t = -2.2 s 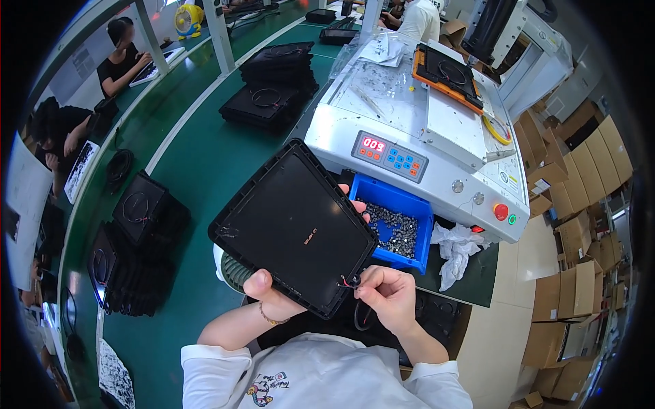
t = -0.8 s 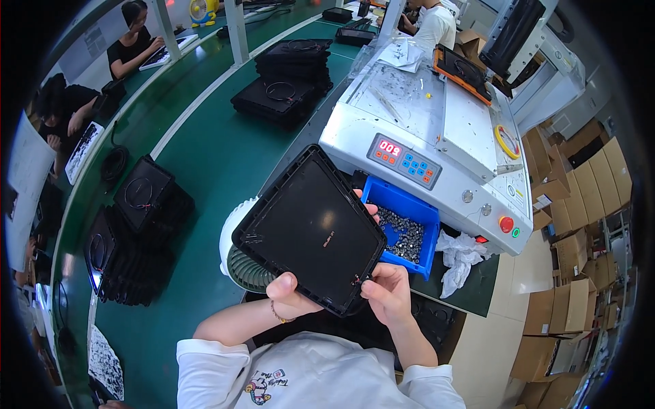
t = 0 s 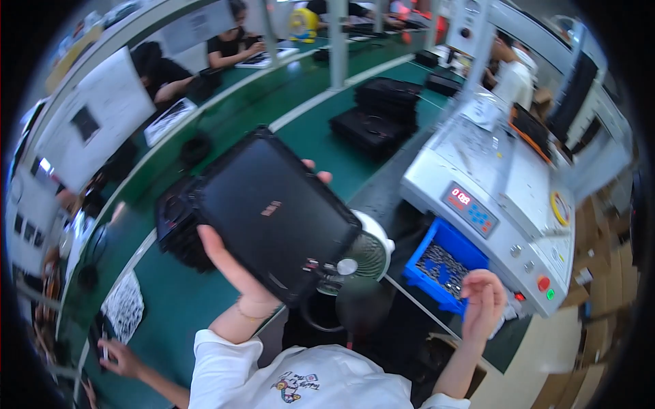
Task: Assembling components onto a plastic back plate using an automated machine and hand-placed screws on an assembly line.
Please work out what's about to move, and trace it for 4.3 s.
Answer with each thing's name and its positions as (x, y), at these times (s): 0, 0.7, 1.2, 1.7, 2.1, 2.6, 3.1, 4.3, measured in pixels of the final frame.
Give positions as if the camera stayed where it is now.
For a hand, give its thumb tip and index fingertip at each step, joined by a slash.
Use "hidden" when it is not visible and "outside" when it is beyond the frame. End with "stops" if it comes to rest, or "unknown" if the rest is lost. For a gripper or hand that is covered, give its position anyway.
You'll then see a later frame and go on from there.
black plastic back plate with cable: (274, 213) (167, 335) (167, 335) hidden hidden hidden hidden hidden
black plastic back plate with cable: (368, 126) (368, 126) (368, 126) (367, 125) (366, 132) (382, 168) (416, 222) (410, 225)
small metal nut: hidden hidden hidden hidden hidden (453, 260) (449, 298) (419, 297)
left hand: (197, 221)/(280, 161) (140, 335)/(152, 321) (187, 237)/(207, 229) (369, 139)/(362, 155) (341, 140)/(347, 139) (358, 177)/(355, 146) (398, 242)/(391, 194) (403, 246)/(394, 204)
right hand: (484, 283)/(468, 278) (447, 283)/(447, 273) (435, 291)/(439, 286) (435, 289)/(438, 284) (434, 286)/(436, 281) (457, 266)/(460, 261) (447, 304)/(456, 294) (409, 307)/(433, 281)

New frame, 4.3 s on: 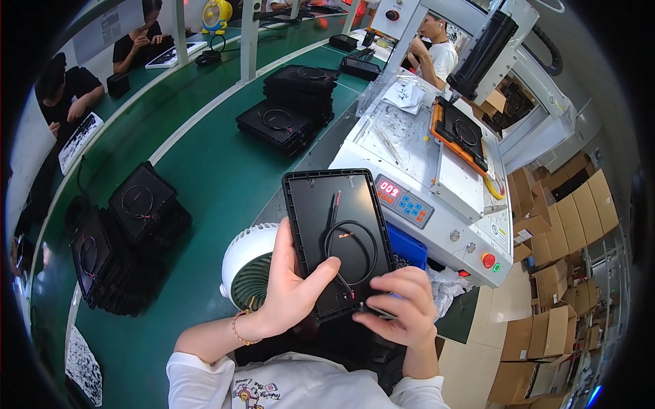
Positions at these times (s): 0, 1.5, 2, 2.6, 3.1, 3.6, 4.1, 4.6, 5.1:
black plastic back plate with cable: (461, 130) (460, 150) (448, 108) (375, 127) (401, 199) (432, 272) (388, 315) (389, 333) (364, 259)
black plastic back plate with cable: (340, 241) (534, 251) (486, 155) (458, 145) (473, 132) stops
left hand: (334, 258)/(316, 213) (478, 178)/(446, 116) (469, 126)/(411, 76) (393, 155)/(331, 87) (393, 243)/(359, 140) (406, 318)/(409, 213) (345, 250)/(376, 263) (373, 291)/(409, 326) (332, 274)/(385, 239)
right hand: (354, 316)/(374, 289) (506, 264)/(541, 233) (457, 159)/(500, 146) (432, 133)/(467, 136) (488, 275)/(510, 259) (471, 277)/(474, 254) (453, 287)/(433, 268) (402, 322)/(403, 311) (427, 394)/(435, 384)

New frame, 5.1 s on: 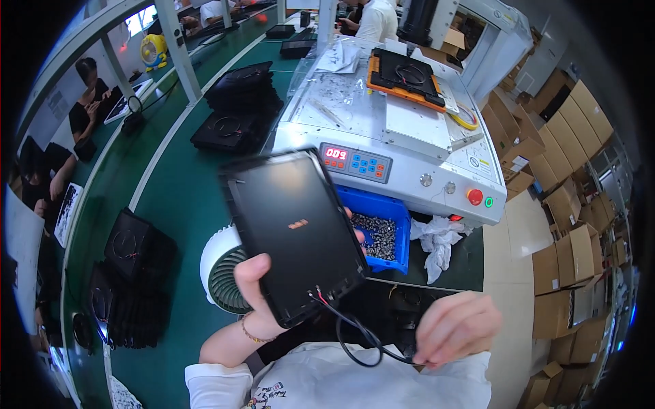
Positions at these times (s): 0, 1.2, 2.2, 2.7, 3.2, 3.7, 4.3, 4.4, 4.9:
black plastic back plate with cable: (295, 233) (270, 239) (276, 239) (280, 241) (281, 242) (281, 238) (168, 307) (151, 339) outside
left hand: (268, 256)/(336, 206) (261, 291)/(316, 198) (274, 291)/(320, 205) (282, 292)/(323, 209) (280, 290)/(323, 208) (269, 274)/(318, 203) (136, 320)/(172, 278) (130, 365)/(142, 332) outside
right hand: (425, 364)/(431, 353) (338, 301)/(342, 303) (336, 295)/(332, 293) (335, 291)/(332, 291) (335, 285)/(332, 285) (338, 284)/(335, 285) (427, 238)/(403, 234) (431, 220)/(416, 221) (383, 210)/(377, 211)

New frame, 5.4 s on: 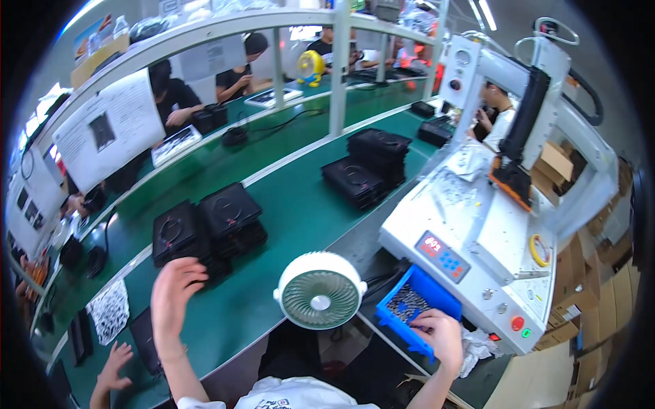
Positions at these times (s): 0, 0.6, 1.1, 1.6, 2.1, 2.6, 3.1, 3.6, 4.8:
black plastic back plate with cable: (514, 181) (514, 181) (514, 181) (514, 181) (514, 181) (514, 181) (514, 181) (514, 181) (498, 176)
black plastic back plate with cable: (353, 177) (353, 176) (343, 179) (381, 238) (402, 281) (398, 278) (396, 277) (422, 284) (527, 226)
small metal nut: hidden hidden (431, 315) (429, 342) (386, 346) (383, 346) (392, 337) hidden hidden
left hand: (174, 266)/(194, 261) (351, 190)/(348, 201) (315, 193)/(317, 184) (362, 246)/(359, 213) (393, 303)/(389, 260) (390, 297)/(387, 259) (389, 297)/(386, 260) (414, 320)/(417, 279) (512, 189)/(470, 145)
right hand: (413, 332)/(416, 323) (414, 326)/(417, 322) (431, 316)/(437, 312) (432, 343)/(440, 336) (389, 351)/(393, 340) (381, 354)/(392, 340) (405, 331)/(440, 301) (400, 338)/(462, 270) (500, 234)/(552, 211)

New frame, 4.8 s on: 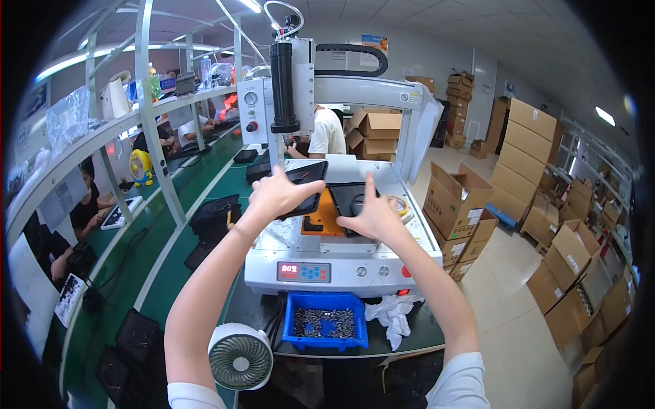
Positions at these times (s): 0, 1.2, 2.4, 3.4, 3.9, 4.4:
black plastic back plate with cable: (300, 189) (297, 271) (326, 368) (308, 365) (224, 320) (229, 328)
black plastic back plate with cable: (354, 204) (323, 195) stops
left hand: (322, 188)/(275, 176) (302, 294)/(269, 241) (269, 331)/(327, 350) (285, 348)/(336, 354) (212, 339)/(260, 303) (205, 345)/(257, 301)
right hand: (340, 224)/(376, 174) (433, 280)/(440, 255) (373, 320)/(347, 320) (336, 359)/(333, 351) (339, 396)/(334, 369) (300, 379)/(295, 374)

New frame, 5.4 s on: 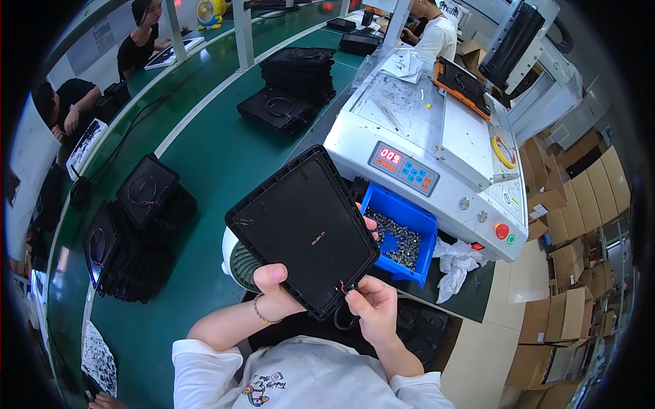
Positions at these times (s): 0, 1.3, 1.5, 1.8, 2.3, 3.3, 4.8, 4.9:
black plastic back plate with cable: (304, 231) (197, 261) (128, 332) (138, 403) (138, 403) hidden hidden hidden
black plastic back plate with cable: (275, 107) (275, 107) (275, 107) (275, 107) (275, 107) (269, 109) (347, 223) (347, 223)
left hand: (284, 266)/(354, 201) (145, 265)/(194, 227) (105, 352)/(112, 320) (122, 398)/(128, 372) (103, 384)/(111, 358) (250, 123)/(258, 121) (348, 249)/(347, 219) (348, 249)/(347, 219)
right hand: (344, 292)/(340, 290) (452, 251)/(420, 247) (434, 224)/(423, 227) (401, 237)/(400, 234) (395, 252)/(395, 245) (393, 246)/(397, 241) (372, 300)/(378, 286) (371, 300)/(378, 285)

